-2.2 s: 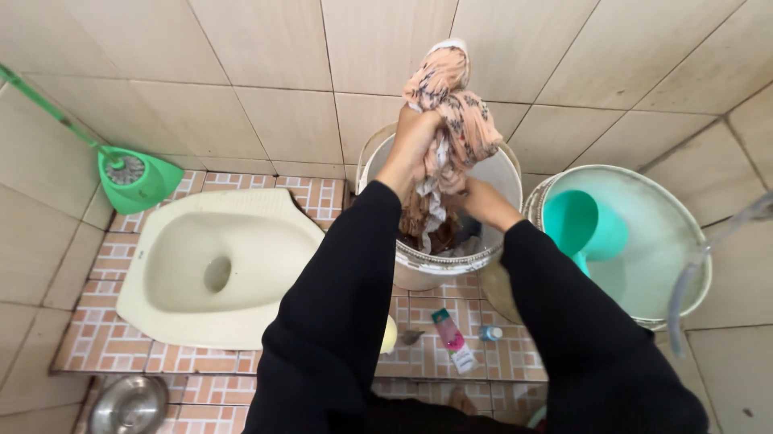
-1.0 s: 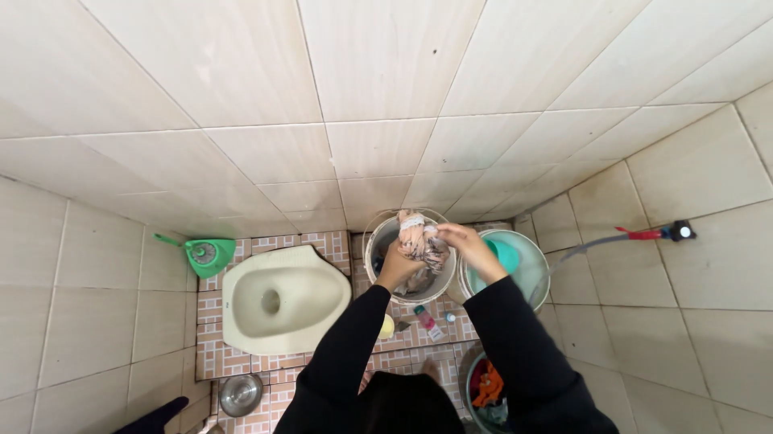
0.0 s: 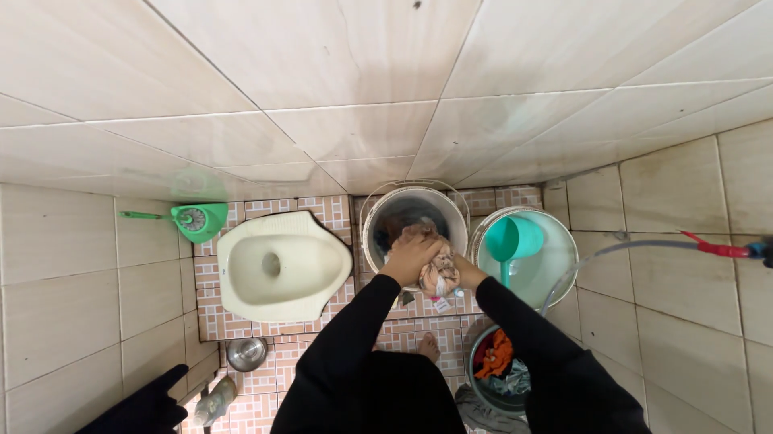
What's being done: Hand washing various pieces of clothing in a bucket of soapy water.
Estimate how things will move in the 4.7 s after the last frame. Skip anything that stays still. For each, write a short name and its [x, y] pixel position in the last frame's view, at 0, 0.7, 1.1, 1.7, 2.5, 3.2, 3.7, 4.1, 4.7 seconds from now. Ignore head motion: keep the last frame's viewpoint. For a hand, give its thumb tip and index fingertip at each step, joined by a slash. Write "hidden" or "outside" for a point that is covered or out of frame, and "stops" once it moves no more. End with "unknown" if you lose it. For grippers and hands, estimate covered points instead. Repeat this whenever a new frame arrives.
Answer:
peach patterned garment with white trim: [435, 265] [442, 247] [446, 227] [426, 243] [415, 267] [423, 266] [423, 261] [413, 261] [414, 259]
left hand: [431, 260]/[441, 245] [436, 272]/[433, 244] [464, 280]/[449, 246] [437, 277]/[439, 254] [412, 273]/[422, 271] [403, 267]/[413, 259] [397, 262]/[407, 255] [430, 273]/[426, 257] [424, 273]/[421, 260]
right hand: [434, 279]/[429, 253] [445, 274]/[456, 237] [459, 247]/[457, 228] [460, 253]/[437, 247] [453, 243]/[432, 237] [468, 240]/[436, 242] [484, 236]/[439, 232] [452, 241]/[423, 242] [447, 244]/[424, 245]

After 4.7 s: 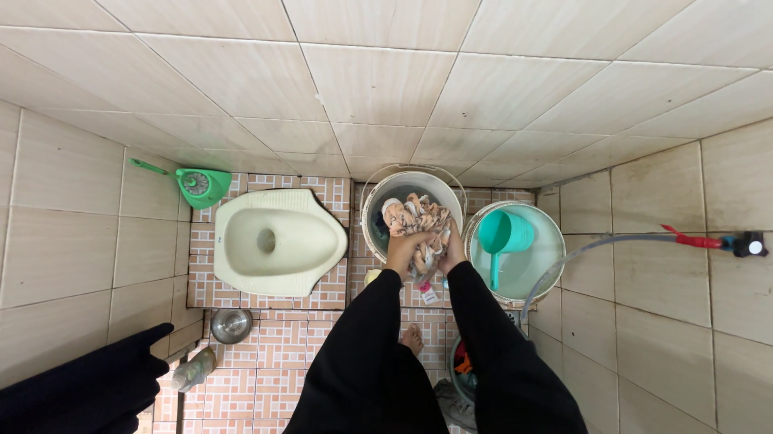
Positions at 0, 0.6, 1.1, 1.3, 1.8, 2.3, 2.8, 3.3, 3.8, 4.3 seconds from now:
peach patterned garment with white trim: [420, 227] [419, 226] [416, 227] [416, 230] [438, 224] [446, 219] [440, 219] [430, 241] [422, 224] [443, 258]
left hand: [431, 234]/[429, 223] [427, 232]/[429, 225] [414, 227]/[421, 229] [397, 227]/[404, 222] [447, 248]/[446, 226] [460, 236]/[453, 216] [444, 231]/[444, 220] [387, 226]/[403, 224] [392, 219]/[417, 211] [457, 252]/[412, 189]
right hand: [452, 217]/[430, 218] [453, 211]/[432, 209] [447, 207]/[425, 210] [461, 203]/[436, 206] [503, 219]/[448, 213] [468, 215]/[443, 212] [455, 215]/[446, 219] [453, 229]/[461, 215] [457, 255]/[486, 196] [484, 237]/[445, 242]

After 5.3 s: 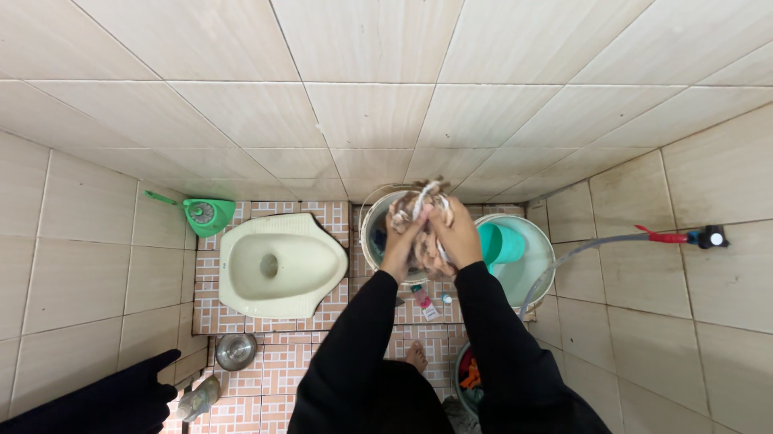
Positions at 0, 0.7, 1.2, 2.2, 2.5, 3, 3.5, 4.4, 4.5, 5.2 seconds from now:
peach patterned garment with white trim: [423, 223] [435, 229] [431, 236] [450, 316] [451, 400] [440, 418] [447, 414] hidden hidden [460, 410]
left hand: [421, 216]/[403, 204] [457, 232]/[428, 202] [438, 211]/[418, 205] [495, 317]/[482, 290] [516, 410]/[511, 384] [476, 402]/[471, 391] [468, 382]/[465, 373] [370, 286]/[367, 278] [360, 279]/[358, 271] [355, 276]/[354, 268]
right hand: [431, 212]/[438, 204] [474, 223]/[443, 220] [450, 210]/[431, 206] [509, 331]/[492, 320] [519, 432]/[507, 412] [487, 427]/[482, 425] [479, 389]/[488, 388] [397, 286]/[397, 271] [389, 276]/[390, 264] [395, 261]/[393, 260]

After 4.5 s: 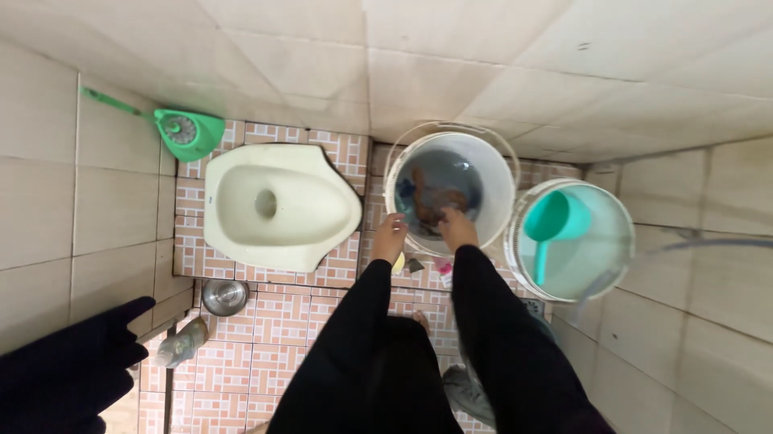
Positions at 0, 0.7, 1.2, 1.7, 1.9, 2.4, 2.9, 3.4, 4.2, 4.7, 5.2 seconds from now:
brown garment: [435, 203] [434, 200] [451, 208] [497, 202] [509, 204] [501, 206] [540, 222] [678, 221] [767, 226] outside outside
left hand: [404, 226]/[402, 215] [398, 222]/[398, 211] [446, 226]/[443, 195] [495, 202]/[495, 199] [485, 220]/[496, 197] [434, 224]/[433, 214] [477, 194]/[489, 176] [595, 131]/[591, 123] outside/[738, 92] outside [444, 138]/[455, 125]
right hand: [439, 225]/[442, 209] [447, 205]/[443, 204] [482, 206]/[472, 206] [504, 215]/[519, 180] [535, 204]/[531, 191] [606, 215]/[599, 199] [673, 219]/[678, 203] outside outside unknown

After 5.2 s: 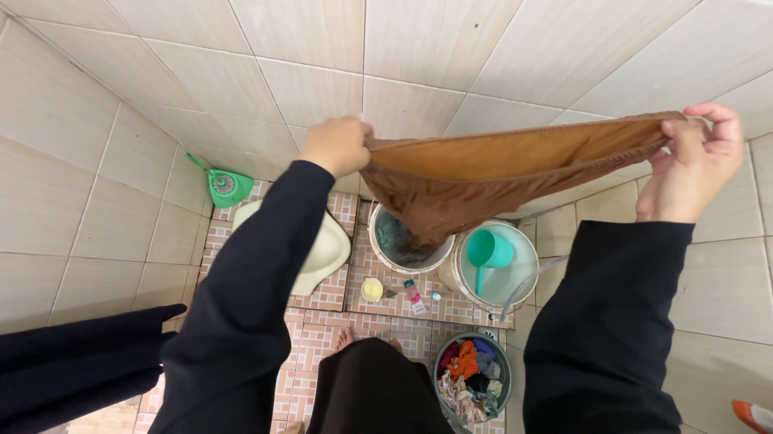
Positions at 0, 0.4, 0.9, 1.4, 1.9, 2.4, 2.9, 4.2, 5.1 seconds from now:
brown garment: [489, 172] [525, 150] [478, 178] [486, 175] [494, 177] [525, 143] [559, 190] [413, 226] [414, 199]
left hand: [363, 147]/[368, 143] [497, 120]/[507, 130] [470, 166]/[477, 146] [439, 208]/[435, 202] [439, 233]/[435, 188] [452, 234]/[444, 205] [407, 199]/[412, 190] [419, 211]/[430, 231] [437, 213]/[439, 218]
right hand: [672, 127]/[693, 117] [661, 103]/[681, 69] [512, 173]/[507, 144] [510, 172]/[512, 139] [523, 170]/[525, 140] [629, 122]/[643, 89] [671, 198]/[699, 160] [414, 243]/[414, 236] [418, 244]/[414, 248]

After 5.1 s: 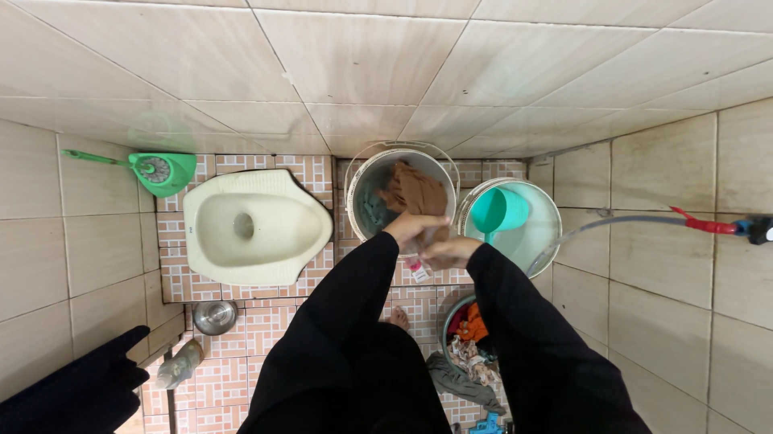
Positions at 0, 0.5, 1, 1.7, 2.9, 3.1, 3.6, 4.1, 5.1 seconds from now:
brown garment: [415, 199] [396, 199] [423, 211] [463, 229] [446, 224] [448, 237] [437, 225] [412, 211] [426, 228]
left hand: [446, 220]/[448, 222] [433, 202]/[426, 205] [382, 190]/[436, 190] [474, 241]/[485, 241] [442, 206]/[467, 213] [459, 233]/[476, 235] [458, 244]/[456, 249] [446, 237]/[439, 240] [437, 241]/[430, 236]
right hand: [424, 255]/[420, 257] [418, 232]/[423, 225] [442, 257]/[437, 234] [454, 267]/[439, 261] [459, 283]/[459, 263] [452, 277]/[454, 269] [458, 248]/[468, 208] [423, 252]/[425, 247] [462, 198]/[432, 199]

